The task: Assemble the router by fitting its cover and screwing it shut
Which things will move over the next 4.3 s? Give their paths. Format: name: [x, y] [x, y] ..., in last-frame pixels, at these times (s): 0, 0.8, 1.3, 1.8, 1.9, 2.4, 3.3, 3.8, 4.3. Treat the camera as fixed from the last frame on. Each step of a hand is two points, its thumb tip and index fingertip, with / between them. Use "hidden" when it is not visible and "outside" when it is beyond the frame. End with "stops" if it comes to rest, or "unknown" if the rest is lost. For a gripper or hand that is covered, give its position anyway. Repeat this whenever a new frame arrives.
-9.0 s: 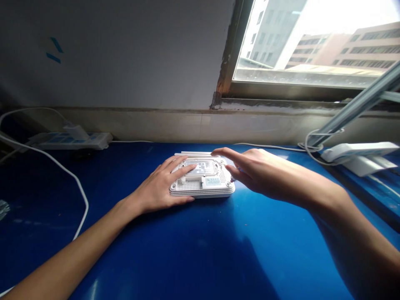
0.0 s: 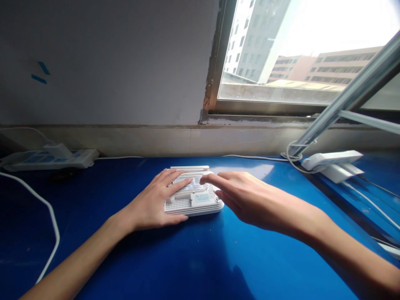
right hand: [223, 192]/[205, 183] [208, 181]/[210, 180] [213, 187]/[200, 175] [211, 190]/[201, 183] [210, 186]/[200, 180] [215, 185]/[198, 175] [214, 189]/[198, 174] [212, 181]/[202, 176] [215, 178]/[200, 171]

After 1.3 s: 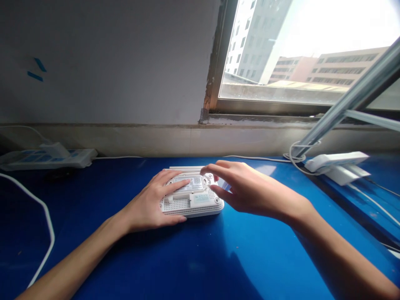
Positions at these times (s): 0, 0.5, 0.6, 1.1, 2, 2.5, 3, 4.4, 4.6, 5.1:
right hand: [214, 188]/[200, 176] [211, 192]/[201, 184] [210, 187]/[200, 182] [216, 187]/[198, 176] [214, 191]/[197, 175] [213, 183]/[202, 177] [216, 179]/[200, 172] [214, 194]/[207, 183] [219, 190]/[211, 171] [216, 191]/[209, 176]

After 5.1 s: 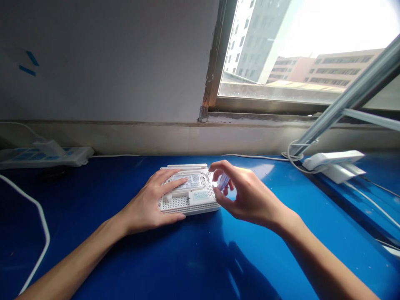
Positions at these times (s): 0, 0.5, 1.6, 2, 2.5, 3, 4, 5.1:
right hand: [215, 189]/[208, 174] [219, 188]/[212, 186] [219, 187]/[216, 165] [213, 186]/[220, 175] [208, 187]/[200, 167] [212, 188]/[217, 167] [214, 190]/[213, 179] [218, 192]/[212, 170]

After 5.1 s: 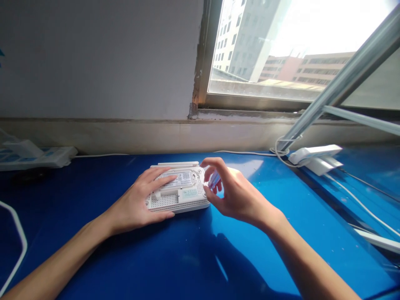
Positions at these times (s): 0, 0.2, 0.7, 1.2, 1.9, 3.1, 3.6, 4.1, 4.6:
screwdriver with clear purple handle: [213, 181] [213, 181] [229, 169] [217, 180] [213, 181] [210, 184] [215, 177] [224, 172] [242, 161]
small dark screw: hidden hidden hidden hidden hidden hidden hidden [206, 196] [214, 182]
left hand: [170, 212]/[177, 178] [170, 213]/[177, 178] [172, 211]/[179, 177] [195, 213]/[201, 186] [188, 212]/[194, 182] [189, 208]/[195, 181] [189, 208]/[194, 181] [193, 207]/[196, 181] [219, 190]/[218, 189]
right hand: [207, 188]/[200, 167] [209, 188]/[200, 168] [219, 174]/[228, 152] [212, 191]/[207, 169] [205, 192]/[205, 167] [202, 193]/[199, 169] [202, 189]/[211, 158] [208, 183]/[223, 153] [225, 162]/[247, 146]

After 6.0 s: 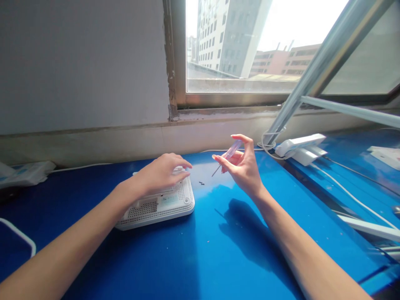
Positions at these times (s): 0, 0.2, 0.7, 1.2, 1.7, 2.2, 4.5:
screwdriver with clear purple handle: [228, 155] [225, 155] [220, 160] [208, 163] [187, 190] hidden [181, 201]
left hand: [191, 173]/[193, 170] [159, 190]/[164, 173] [139, 232]/[145, 189] [152, 238]/[153, 198] [152, 240]/[155, 190] unknown
right hand: [215, 157]/[231, 139] [211, 160]/[227, 140] [204, 163]/[220, 143] [189, 172]/[205, 146] [167, 204]/[171, 180] [157, 200]/[165, 197] unknown

